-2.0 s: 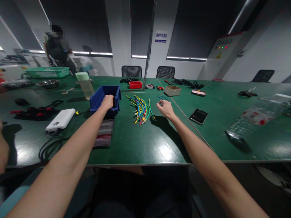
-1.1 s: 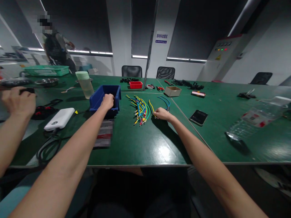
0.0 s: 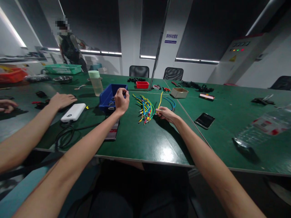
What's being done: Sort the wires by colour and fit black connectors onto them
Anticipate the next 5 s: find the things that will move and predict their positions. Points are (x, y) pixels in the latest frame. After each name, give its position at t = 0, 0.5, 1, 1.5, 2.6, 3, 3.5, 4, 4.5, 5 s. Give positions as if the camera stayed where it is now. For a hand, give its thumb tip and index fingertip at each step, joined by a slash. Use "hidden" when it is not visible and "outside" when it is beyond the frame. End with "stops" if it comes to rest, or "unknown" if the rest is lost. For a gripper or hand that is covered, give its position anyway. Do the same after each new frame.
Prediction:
yellow-green wire: (161, 102) (168, 101) (171, 104) (179, 110) (182, 107) (181, 111) (182, 112) (182, 109) (186, 110) (179, 113)
black connector: (124, 93) (149, 123) (145, 120) (146, 119) (146, 118) (146, 119) (146, 117) (144, 116) (143, 115) (142, 115)
left hand: (127, 93)/(127, 92) (151, 125)/(152, 126) (146, 121)/(149, 122) (147, 121)/(150, 120) (147, 119)/(149, 119) (147, 119)/(149, 119) (146, 119)/(148, 119) (144, 118)/(147, 118) (144, 117)/(146, 117) (144, 116)/(145, 116)

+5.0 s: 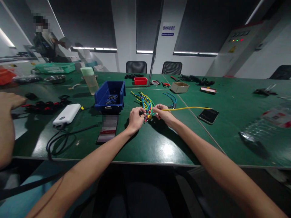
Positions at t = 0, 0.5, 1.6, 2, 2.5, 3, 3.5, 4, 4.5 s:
yellow-green wire: (183, 108) (179, 105) (179, 110) (178, 106) (179, 107) (178, 108) stops

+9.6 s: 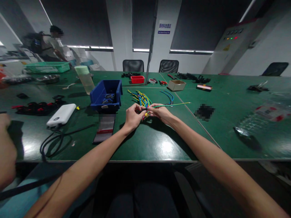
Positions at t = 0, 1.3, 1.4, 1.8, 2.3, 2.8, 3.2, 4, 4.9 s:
yellow-green wire: (168, 105) (167, 106) (167, 106) (169, 105) (169, 104) (169, 104) (168, 105) (168, 96) (163, 90)
left hand: (147, 111)/(141, 111) (146, 113)/(141, 113) (147, 113)/(142, 112) (146, 111)/(143, 107) (146, 112)/(144, 109) (146, 112)/(145, 109) (145, 112)/(144, 109) (148, 112)/(147, 110) (148, 112)/(146, 111)
right hand: (148, 108)/(149, 109) (148, 109)/(149, 110) (148, 109)/(149, 109) (150, 106)/(151, 107) (150, 106)/(152, 107) (150, 106)/(151, 107) (150, 106)/(151, 107) (148, 108)/(149, 103) (147, 108)/(148, 100)

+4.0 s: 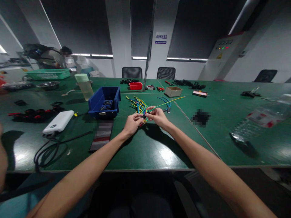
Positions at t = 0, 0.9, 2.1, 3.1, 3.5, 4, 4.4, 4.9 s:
yellow-green wire: (164, 103) (159, 97) (159, 95) (168, 96) (175, 96) (176, 96) (174, 96) (171, 96)
black connector: (143, 116) (144, 115) (144, 116) (160, 111) (167, 111) stops
left hand: (145, 119)/(145, 117) (145, 119)/(143, 117) (145, 116)/(144, 118) (137, 120)/(138, 120) stops
right hand: (145, 115)/(146, 110) (144, 115)/(145, 106) (144, 114)/(150, 102) (160, 109)/(164, 102) (167, 109)/(170, 103) (169, 110)/(172, 104) (170, 110)/(170, 107) (170, 110)/(169, 106)

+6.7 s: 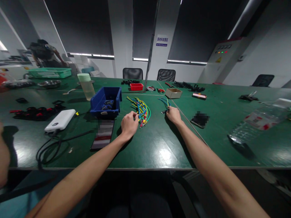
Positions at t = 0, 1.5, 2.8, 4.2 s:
right hand: (169, 112)/(167, 110) (166, 110)/(168, 109) (166, 113)/(169, 110) (162, 109)/(164, 110)

